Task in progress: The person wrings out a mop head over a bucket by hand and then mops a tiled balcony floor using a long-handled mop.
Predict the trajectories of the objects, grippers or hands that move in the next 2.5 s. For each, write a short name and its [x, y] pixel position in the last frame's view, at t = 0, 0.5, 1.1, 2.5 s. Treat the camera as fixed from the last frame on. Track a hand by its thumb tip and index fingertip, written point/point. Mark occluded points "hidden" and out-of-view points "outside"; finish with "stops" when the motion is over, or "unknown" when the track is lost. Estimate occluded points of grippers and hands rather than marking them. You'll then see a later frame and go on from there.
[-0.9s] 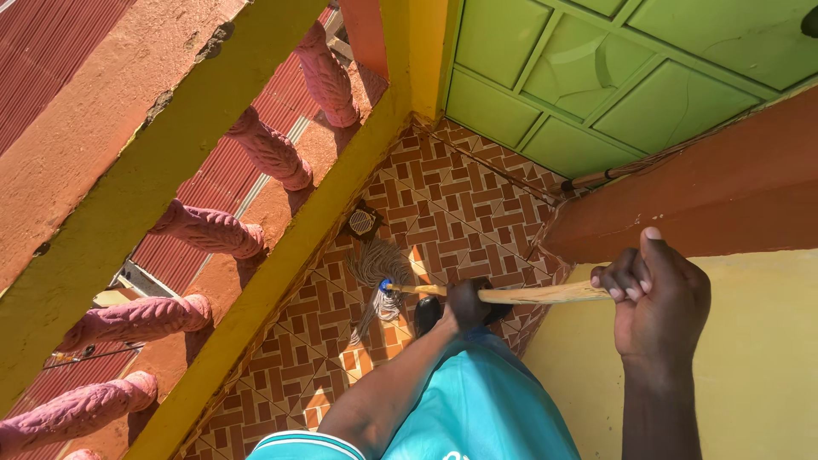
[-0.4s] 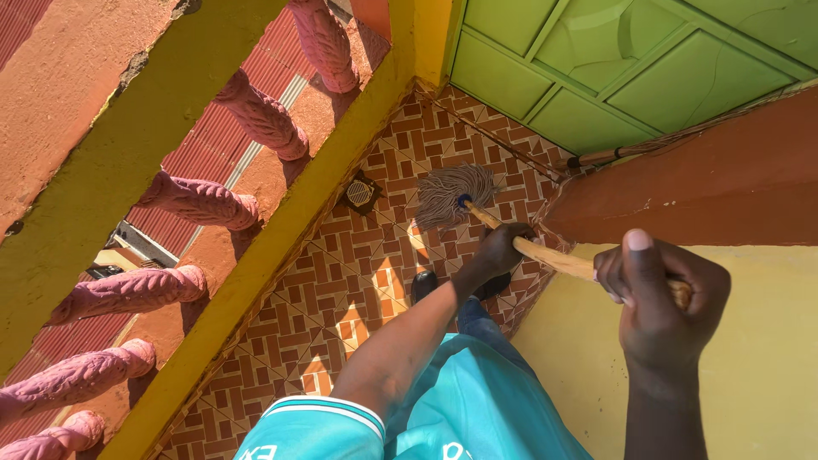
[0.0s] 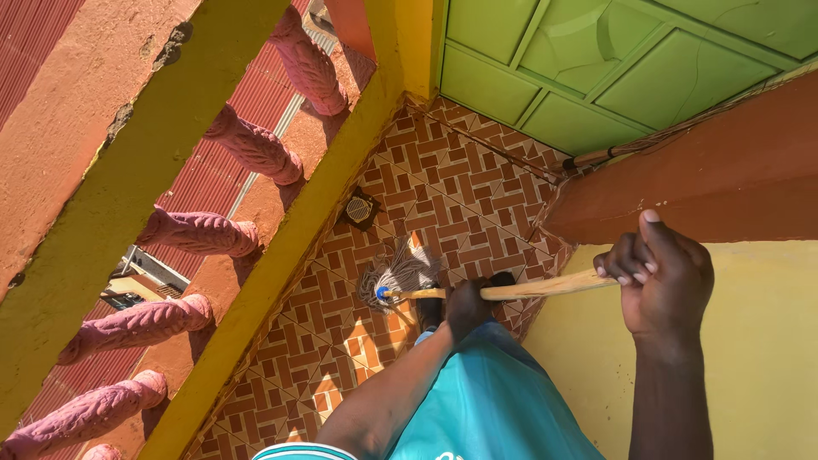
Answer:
wooden-handled string mop: [492, 293] [566, 217] [612, 184] [618, 224]
left hand: [503, 301]/[496, 290] [550, 235]/[550, 228] [577, 215]/[578, 212] [576, 206]/[576, 203]
right hand: [657, 213]/[664, 269] [790, 158]/[770, 226] outside [603, 324]/[577, 307]

